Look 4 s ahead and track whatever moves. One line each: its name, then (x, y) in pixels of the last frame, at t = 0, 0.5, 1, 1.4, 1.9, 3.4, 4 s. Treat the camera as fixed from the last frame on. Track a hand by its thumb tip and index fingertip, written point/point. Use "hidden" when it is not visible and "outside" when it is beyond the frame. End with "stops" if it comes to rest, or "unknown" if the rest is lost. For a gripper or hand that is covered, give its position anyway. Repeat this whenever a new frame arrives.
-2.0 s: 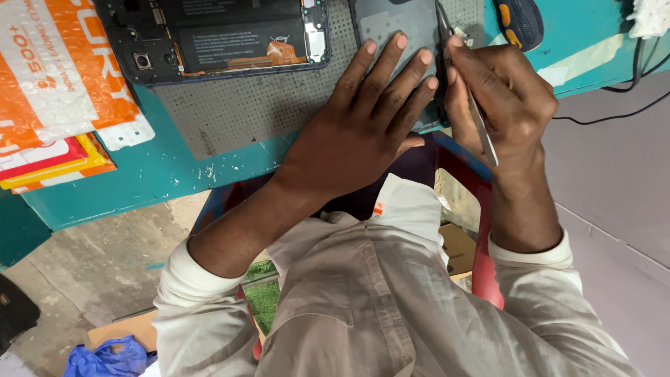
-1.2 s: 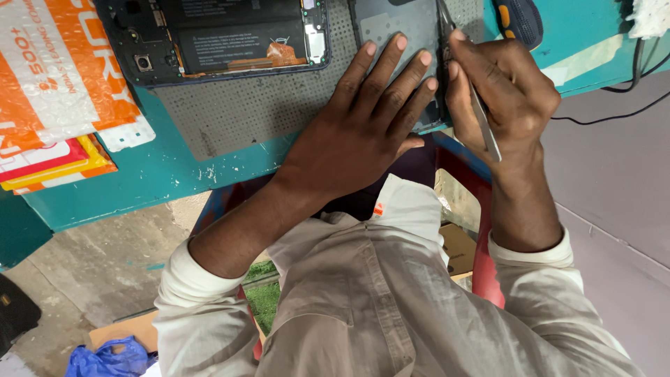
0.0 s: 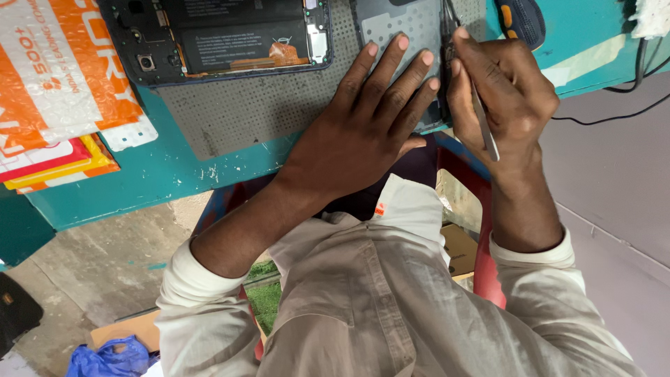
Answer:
metal tweezers: (472, 84) (474, 86) (474, 88) (472, 88) (499, 80) (511, 143) (573, 38)
left hand: (424, 151)/(427, 78) (423, 150)/(428, 78) (424, 151)/(429, 77) (420, 151)/(427, 78) (425, 152)/(429, 78) (420, 147)/(429, 130) (430, 101)/(435, 32)
right hand: (459, 55)/(461, 31) (460, 59)/(461, 38) (463, 61)/(464, 39) (461, 59)/(460, 39) (478, 51)/(478, 23) (484, 160)/(463, 119) (524, 30)/(514, 27)

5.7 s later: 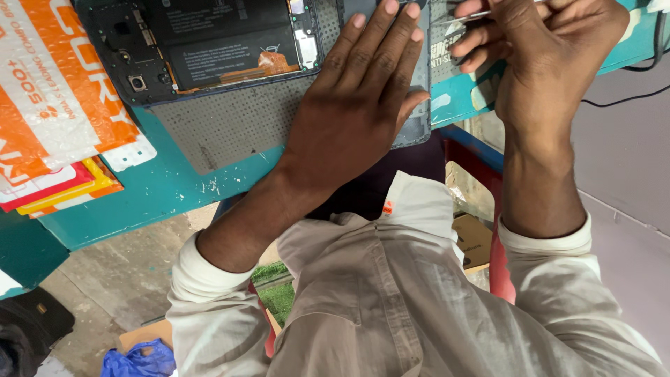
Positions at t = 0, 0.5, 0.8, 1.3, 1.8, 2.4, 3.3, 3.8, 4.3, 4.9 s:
metal tweezers: (523, 5) (527, 9) (530, 12) (522, 10) (523, 13) (510, 12) (572, 22) (582, 34) (585, 35) (574, 56)
gray phone back cover: (386, 61) (385, 62) (386, 62) (387, 60) (386, 60) (385, 60) (385, 76) (377, 74) (381, 76) (386, 78)
right hand: outside/(482, 6) outside/(480, 9) (499, 1)/(476, 17) outside/(482, 6) outside/(486, 10) outside/(484, 6) (565, 2)/(524, 33) (582, 12)/(537, 36) (582, 15)/(537, 35) (536, 61)/(523, 45)

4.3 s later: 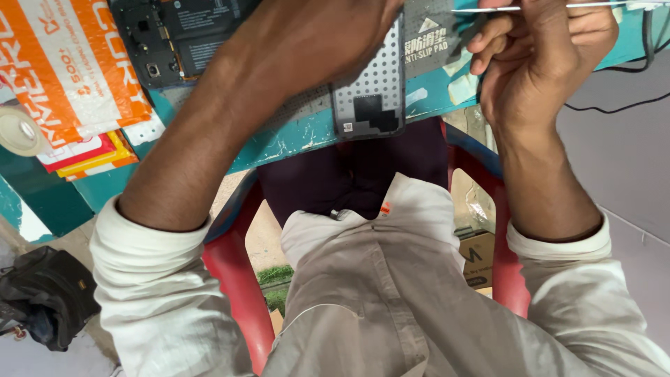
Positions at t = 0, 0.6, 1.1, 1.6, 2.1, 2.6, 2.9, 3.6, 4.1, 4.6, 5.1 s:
metal tweezers: (550, 6) (533, 23) (476, 118) (451, 131) (439, 127) (440, 127) (439, 128) (444, 115) (446, 125) (446, 114) (449, 124)
right hand: outside/(506, 10) (497, 30)/(487, 18) (435, 105)/(451, 85) (427, 98)/(437, 96) (421, 96)/(431, 95) (421, 98)/(433, 100) (420, 96)/(433, 100) (423, 89)/(435, 87) (424, 96)/(439, 100) (423, 87)/(437, 86) (426, 96)/(441, 99)

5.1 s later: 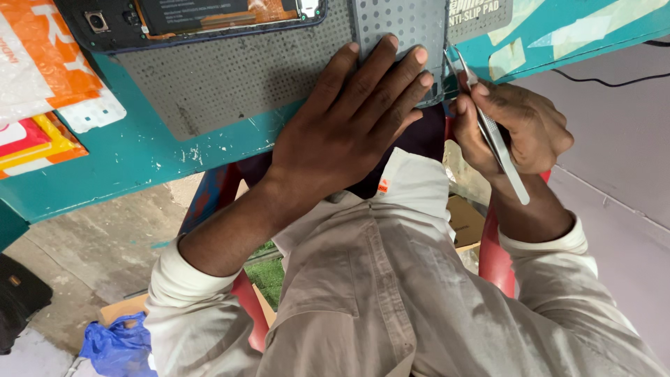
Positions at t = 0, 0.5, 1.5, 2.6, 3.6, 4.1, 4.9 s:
metal tweezers: (488, 125) (483, 116) (486, 113) (493, 109) (488, 116) (490, 121) (485, 116)
right hand: (461, 90)/(482, 96) (459, 81)/(481, 87) (459, 78)/(482, 82) (464, 77)/(482, 74) (462, 80)/(481, 84) (463, 87)/(483, 87) (459, 78)/(478, 81)

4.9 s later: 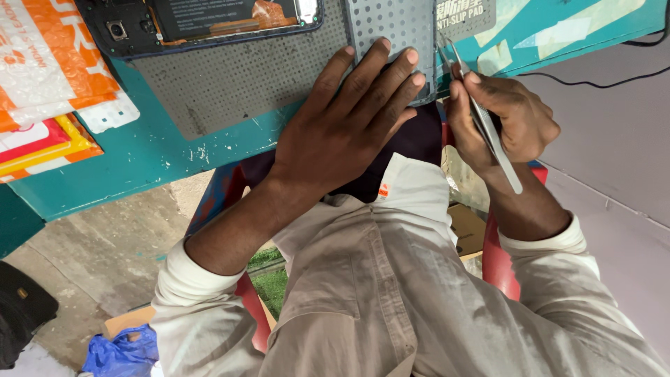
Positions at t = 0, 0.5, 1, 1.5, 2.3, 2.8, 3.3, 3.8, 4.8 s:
metal tweezers: (481, 115) (483, 118) (482, 112) (484, 114) (486, 109) (488, 113) (485, 110) (491, 114) (504, 98)
right hand: (455, 79)/(473, 82) (455, 83)/(473, 85) (454, 76)/(474, 78) (455, 82)/(475, 86) (459, 77)/(479, 78) (458, 81)/(480, 83) (459, 76)/(478, 79) (461, 80)/(481, 81) (477, 71)/(489, 62)

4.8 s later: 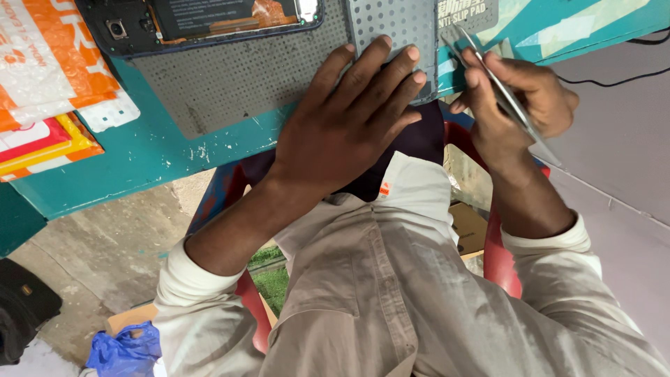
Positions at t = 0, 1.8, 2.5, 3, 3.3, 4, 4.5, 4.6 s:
metal tweezers: (505, 94) (522, 90) (541, 93) (494, 83) (491, 78) (507, 62) (499, 60) (499, 61)
gray phone back cover: (393, 27) (380, 34) (377, 22) (374, 16) stops
left hand: (406, 115)/(408, 75) (415, 21)/outside (373, 158)/(367, 161) (393, 116)/(393, 58) stops
right hand: (477, 67)/(489, 58) (496, 72)/(505, 60) (493, 68)/(512, 51) (458, 52)/(473, 35) (455, 47)/(471, 30) (469, 33)/(479, 13) (458, 34)/(472, 22) (461, 35)/(475, 23)

